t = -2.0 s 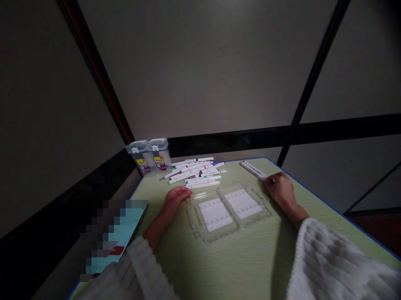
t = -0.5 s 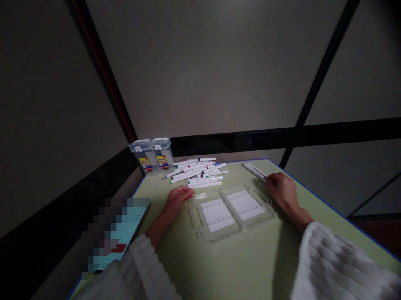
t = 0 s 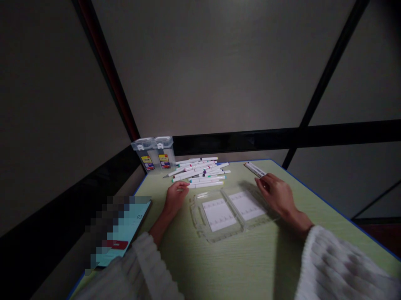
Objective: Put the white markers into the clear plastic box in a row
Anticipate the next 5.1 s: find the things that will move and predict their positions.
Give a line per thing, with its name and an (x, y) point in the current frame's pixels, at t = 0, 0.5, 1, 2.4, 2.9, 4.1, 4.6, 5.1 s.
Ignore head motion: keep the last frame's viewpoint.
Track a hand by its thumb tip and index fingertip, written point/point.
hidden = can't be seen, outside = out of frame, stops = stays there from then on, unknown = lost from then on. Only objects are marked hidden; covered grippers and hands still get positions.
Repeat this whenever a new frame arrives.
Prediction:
white marker with yellow ends: (207, 184) (207, 185) (204, 188) (212, 181) (218, 190) (217, 192) stops
left hand: (189, 188)/(189, 186) (187, 194)/(192, 185) (188, 196)/(193, 190) (193, 188)/(194, 188) (197, 194)/(200, 193) stops
right hand: (257, 180)/(261, 188) (242, 194)/(245, 202) (239, 197)/(242, 205) (239, 196)/(240, 203) (241, 195)/(235, 183) (237, 199)/(231, 195) (238, 199)/(231, 194) (238, 198)/(231, 198)

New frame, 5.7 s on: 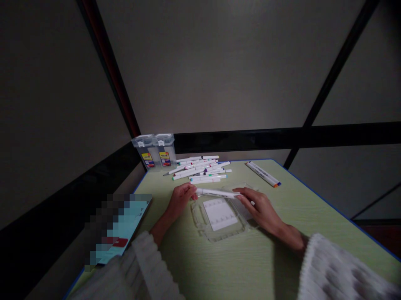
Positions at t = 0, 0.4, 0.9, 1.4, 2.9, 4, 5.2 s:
white marker with yellow ends: (217, 193) (216, 196) (215, 196) (215, 197) (209, 214) stops
left hand: (196, 187)/(195, 196) (193, 184)/(192, 197) (193, 185)/(192, 198) (193, 184)/(193, 195) (196, 186)/(199, 188) (198, 192)/(202, 192) (199, 194)/(200, 193)
right hand: (237, 196)/(231, 195) (235, 204)/(230, 200) (236, 203)/(230, 202) (235, 207)/(229, 203) (222, 248)/(213, 230) (221, 249)/(213, 232) (221, 250)/(211, 233)

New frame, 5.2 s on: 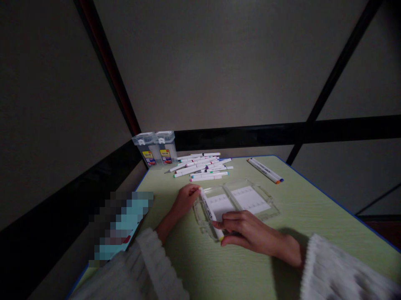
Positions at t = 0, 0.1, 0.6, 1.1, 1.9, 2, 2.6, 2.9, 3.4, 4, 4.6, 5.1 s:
white marker with yellow ends: (211, 213) (211, 214) (212, 215) (212, 215) (212, 216) (213, 217) (211, 211) (209, 208) (210, 210) (211, 216) (212, 213) (215, 188)
left hand: (200, 191)/(201, 190) (201, 191)/(202, 190) (204, 193)/(201, 191) (206, 193)/(201, 191) (205, 193)/(200, 192) (205, 194)/(200, 193) (199, 187)/(198, 190) (192, 182)/(194, 189) (196, 185)/(195, 189) (201, 191)/(200, 193) (200, 189)/(198, 191) (191, 180)/(193, 183)
right hand: (222, 246)/(212, 230) (222, 246)/(213, 231) (221, 248)/(216, 233) (222, 248)/(218, 234) (223, 246)/(216, 232) (224, 246)/(217, 233) (224, 241)/(217, 228) (226, 237)/(218, 226) (224, 237)/(218, 228) (223, 247)/(220, 238) (224, 243)/(221, 233) (238, 199)/(232, 196)

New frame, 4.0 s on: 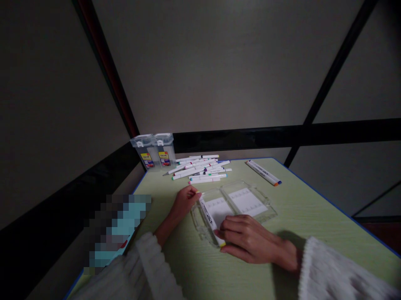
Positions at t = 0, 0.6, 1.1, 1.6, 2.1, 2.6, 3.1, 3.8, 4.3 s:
white marker with yellow ends: (210, 219) (210, 216) (213, 191) (227, 182) (255, 174) (256, 173) (254, 173) (256, 173) (258, 173)
left hand: (200, 194)/(198, 195) (199, 192)/(197, 193) (190, 183)/(191, 186) (197, 188)/(199, 183) (198, 190)/(200, 189) (198, 191)/(200, 191) stops
right hand: (222, 252)/(219, 242) (223, 248)/(220, 237) (236, 202)/(231, 199) (250, 189)/(247, 191) (273, 187)/(271, 190) (268, 184)/(268, 187) (266, 185)/(268, 188) (268, 186)/(270, 190) (270, 187)/(272, 190)

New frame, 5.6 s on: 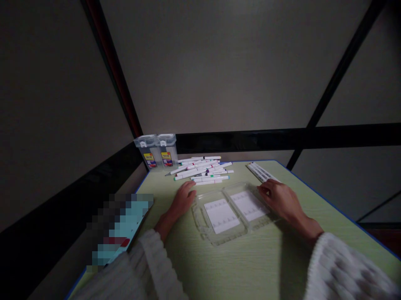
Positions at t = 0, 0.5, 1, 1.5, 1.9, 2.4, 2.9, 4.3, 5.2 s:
white marker with pink ends: (207, 182) (205, 187) (204, 188) (206, 184) (213, 175) (234, 183) (246, 193) (225, 198) (217, 200)
left hand: (194, 191)/(198, 184) (193, 192)/(196, 189) (192, 192)/(194, 192) (193, 190)/(194, 190) (200, 188)/(199, 188) (217, 200)/(218, 202) (227, 208)/(226, 214) (229, 214)/(224, 199) (223, 206)/(220, 193)
right hand: (261, 188)/(262, 193) (259, 190)/(261, 195) (257, 191)/(260, 197) (256, 190)/(258, 197) (240, 201)/(239, 205) (230, 205)/(220, 197) (231, 206)/(225, 206) (222, 218)/(228, 224) (232, 203)/(235, 218)

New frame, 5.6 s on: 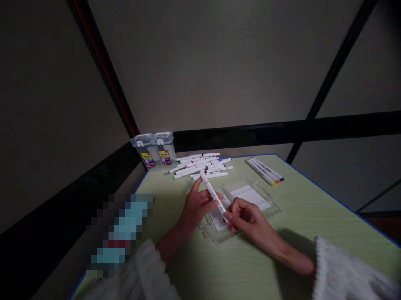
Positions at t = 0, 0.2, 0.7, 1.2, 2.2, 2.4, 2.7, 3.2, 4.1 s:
white marker with pink ends: (216, 197) (215, 197) (214, 200) (214, 209) (212, 216) (212, 217) (212, 218) (213, 221) (212, 221)
left hand: (221, 202)/(205, 175) (222, 204)/(198, 172) (219, 205)/(204, 174) (201, 189)/(205, 188) (201, 195)/(203, 194) (201, 196)/(203, 195) stops
right hand: (224, 213)/(236, 220) (224, 213)/(234, 219) (226, 229)/(231, 230) (228, 240)/(224, 229) (222, 245)/(218, 231) (222, 245)/(218, 232) (221, 245)/(218, 233) (224, 250)/(217, 233) (224, 247)/(217, 235)

